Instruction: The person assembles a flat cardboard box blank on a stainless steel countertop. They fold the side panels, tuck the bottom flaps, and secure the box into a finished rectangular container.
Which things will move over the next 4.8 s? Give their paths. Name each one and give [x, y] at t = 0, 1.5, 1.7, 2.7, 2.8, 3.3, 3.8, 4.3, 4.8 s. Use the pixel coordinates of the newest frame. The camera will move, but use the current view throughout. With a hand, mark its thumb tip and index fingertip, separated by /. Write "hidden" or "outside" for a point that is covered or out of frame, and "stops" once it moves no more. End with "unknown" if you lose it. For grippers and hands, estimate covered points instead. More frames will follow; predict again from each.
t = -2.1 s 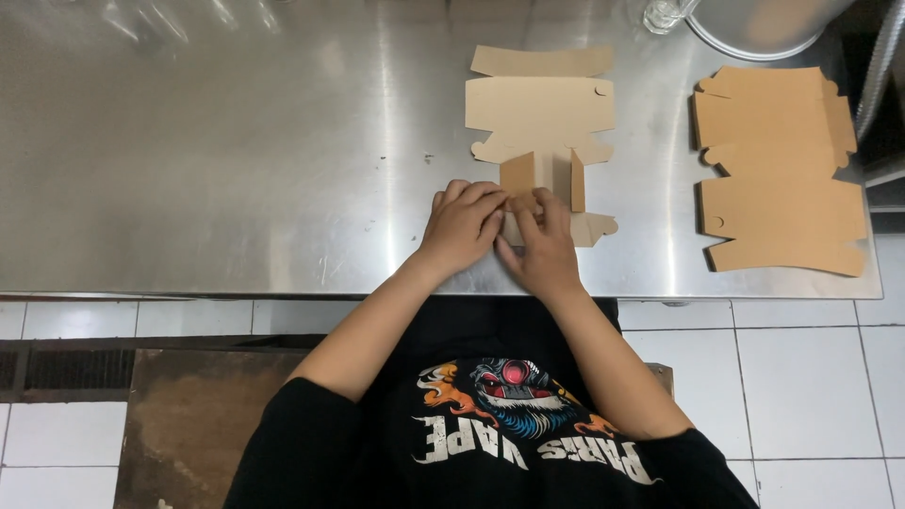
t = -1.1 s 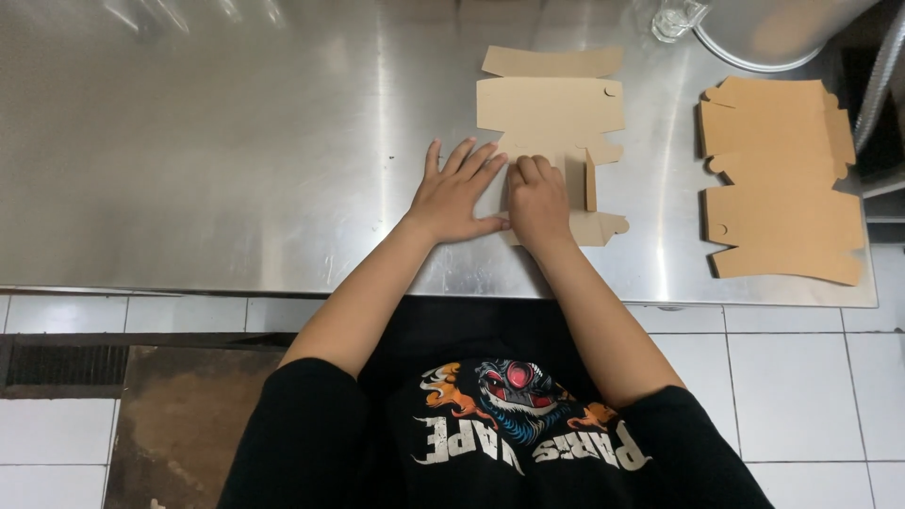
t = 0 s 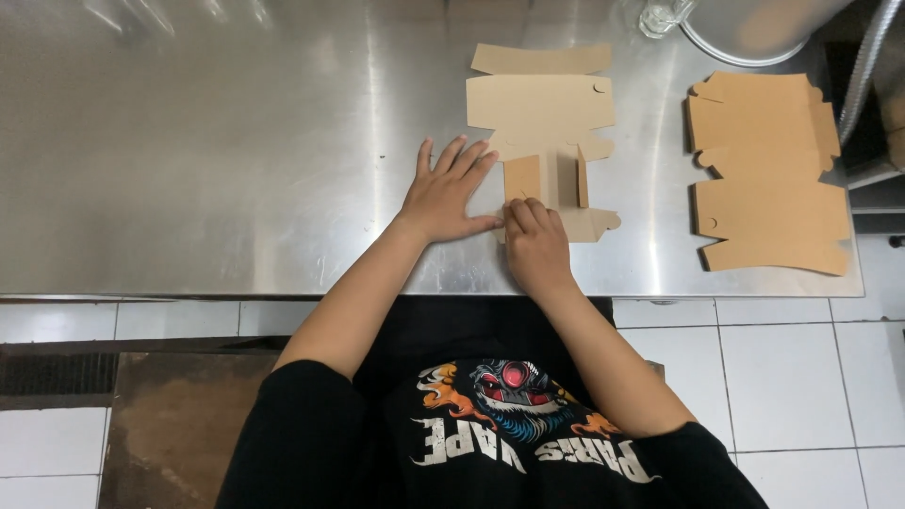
left hand: [500, 224]/[496, 158] [498, 224]/[494, 158] [500, 224]/[494, 157] [579, 233]/[587, 196] [576, 233]/[576, 197] [578, 220]/[577, 198] stops
right hand: [511, 225]/[506, 211] [505, 210]/[503, 195] [506, 203]/[504, 188] [596, 230]/[627, 209] [593, 231]/[620, 212] [592, 241]/[590, 229] [597, 227]/[596, 220] [594, 214]/[591, 209] [596, 227]/[594, 219]

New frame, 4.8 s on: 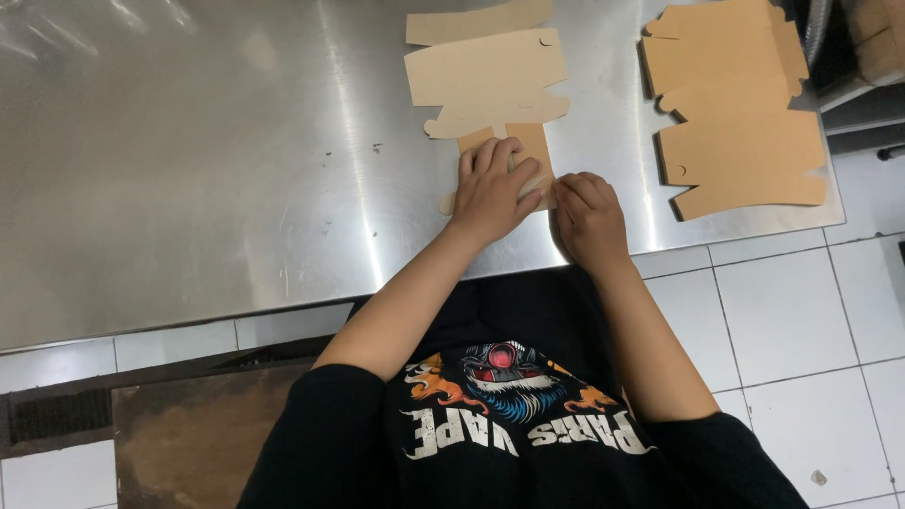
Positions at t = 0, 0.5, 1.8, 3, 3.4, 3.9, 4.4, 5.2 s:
left hand: [540, 192]/[535, 174] [539, 192]/[534, 173] [538, 191]/[532, 175] [445, 190]/[459, 167] [498, 218]/[498, 163] [493, 229]/[501, 158] stops
right hand: [560, 194]/[556, 187] [566, 209]/[560, 202] [563, 201]/[556, 194] [479, 193]/[482, 193] [507, 194]/[515, 197] [503, 226]/[498, 213] [504, 230]/[499, 219] [502, 212]/[499, 200]

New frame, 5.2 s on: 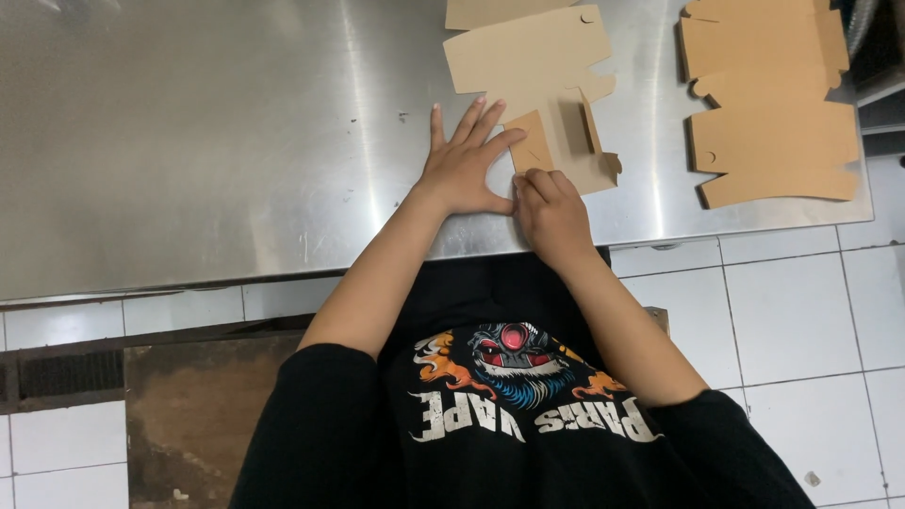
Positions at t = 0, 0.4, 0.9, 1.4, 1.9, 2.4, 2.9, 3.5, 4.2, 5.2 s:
brown cardboard box blank: [536, 89] [534, 87] [529, 85] [536, 86] [556, 86] [610, 67] [610, 69] [606, 71] [610, 65] [584, 56]
left hand: [514, 211]/[524, 134] [514, 211]/[523, 135] [517, 213]/[518, 127] [555, 203]/[530, 96] [575, 106]/[581, 88] [609, 108]/[623, 72] [601, 113]/[609, 84] [598, 111]/[604, 82] [600, 111]/[609, 79] [614, 97]/[611, 60]
right hand: [521, 192]/[518, 180] [522, 212]/[519, 201] [571, 187]/[567, 170] [615, 177]/[622, 179] [634, 173]/[641, 173] [660, 149]/[653, 126] [628, 141]/[631, 136] [628, 143]/[637, 140] [644, 140]/[635, 134] [624, 127]/[635, 99]

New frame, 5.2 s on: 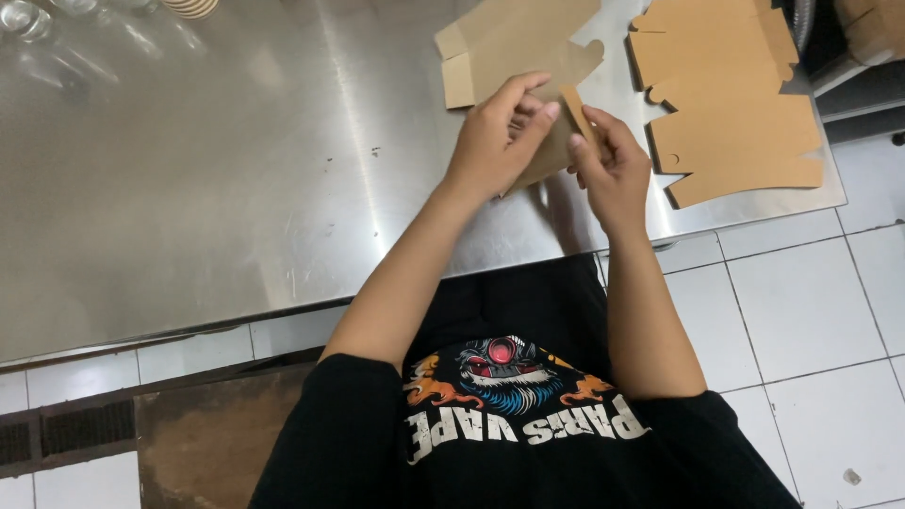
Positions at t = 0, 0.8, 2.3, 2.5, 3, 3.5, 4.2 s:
brown cardboard box blank: [526, 78] [439, 147] [445, 149] [444, 149] [444, 149] [442, 144] [452, 121]
left hand: [554, 111]/[550, 79] [502, 157]/[500, 158] [518, 148]/[516, 150] [517, 149]/[514, 149] [523, 152]/[522, 154] [529, 167]/[528, 163] [508, 180]/[505, 188]
right hand: [576, 138]/[583, 111] [556, 139]/[562, 118] [540, 148]/[540, 143] [551, 150]/[552, 138] [544, 153]/[553, 146] [536, 164]/[546, 147] [510, 187]/[533, 156]

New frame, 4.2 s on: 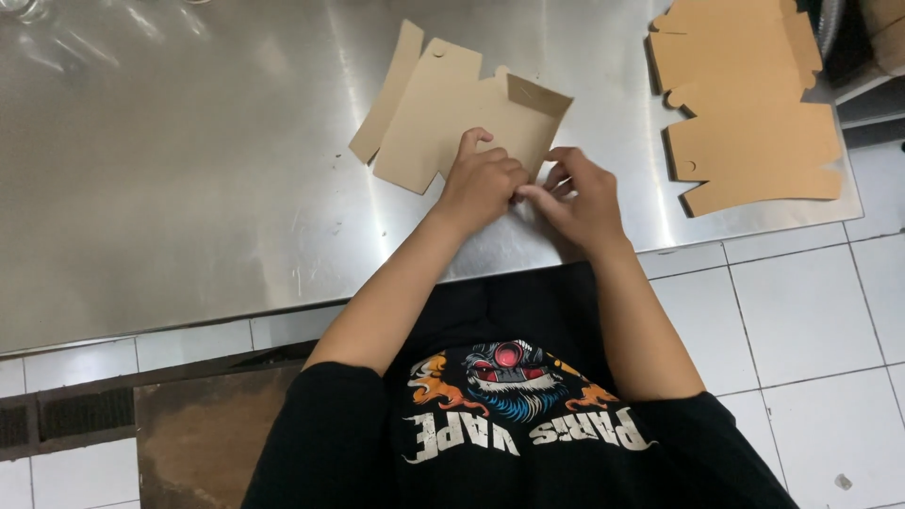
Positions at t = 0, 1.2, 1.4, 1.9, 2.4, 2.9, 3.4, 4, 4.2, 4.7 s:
brown cardboard box blank: [464, 119] [447, 102] [478, 113] [496, 103] [495, 93] [498, 106] [497, 106] [497, 103] [498, 102] [502, 119]
left hand: [519, 181]/[516, 189] [447, 177]/[450, 173] [449, 171]/[448, 175] [457, 149]/[449, 148] [464, 132]/[461, 150] [464, 126]/[466, 143] [466, 127]/[465, 144] [469, 131]/[466, 143] [472, 137]/[473, 147] [481, 173]/[478, 168]
right hand: [522, 188]/[546, 158] [539, 170]/[531, 147] [524, 167]/[511, 139] [509, 138]/[505, 142] [492, 115]/[496, 142] [488, 127]/[477, 136] [488, 131]/[486, 147] [506, 121]/[499, 147] [507, 122]/[504, 148] [482, 163]/[496, 177]

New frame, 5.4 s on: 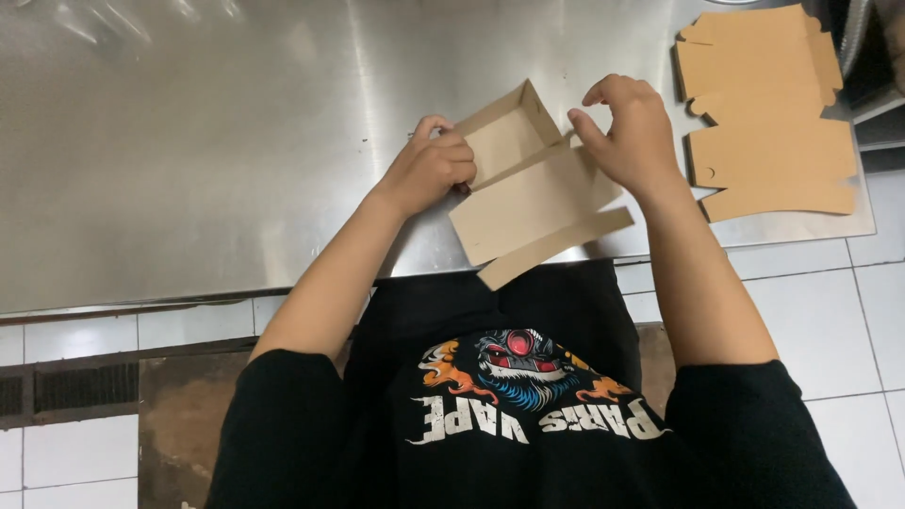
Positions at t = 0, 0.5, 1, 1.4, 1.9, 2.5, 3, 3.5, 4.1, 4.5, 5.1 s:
brown cardboard box blank: [526, 181] [471, 165] [467, 151] [467, 132] [493, 104] [559, 70] [578, 99] [560, 117] [555, 113] [552, 116] [546, 136]
left hand: [466, 164]/[452, 181] [426, 108]/[458, 113] [494, 191]/[496, 160] [509, 210]/[510, 180] [528, 232]/[518, 194] [507, 87]/[541, 111] [556, 123]/[546, 143] [531, 103]/[528, 103] [529, 115]/[526, 115] [517, 110]/[517, 62] [520, 127]/[539, 104]
right hand: [577, 112]/[589, 105] [560, 142]/[530, 123] [545, 160]/[546, 142] [548, 160]/[557, 151] [565, 142]/[568, 147] [565, 130]/[556, 136] [554, 135]/[563, 116] [549, 128]/[551, 134] [549, 118]/[553, 121] [553, 127]/[561, 122] [532, 135]/[541, 128]

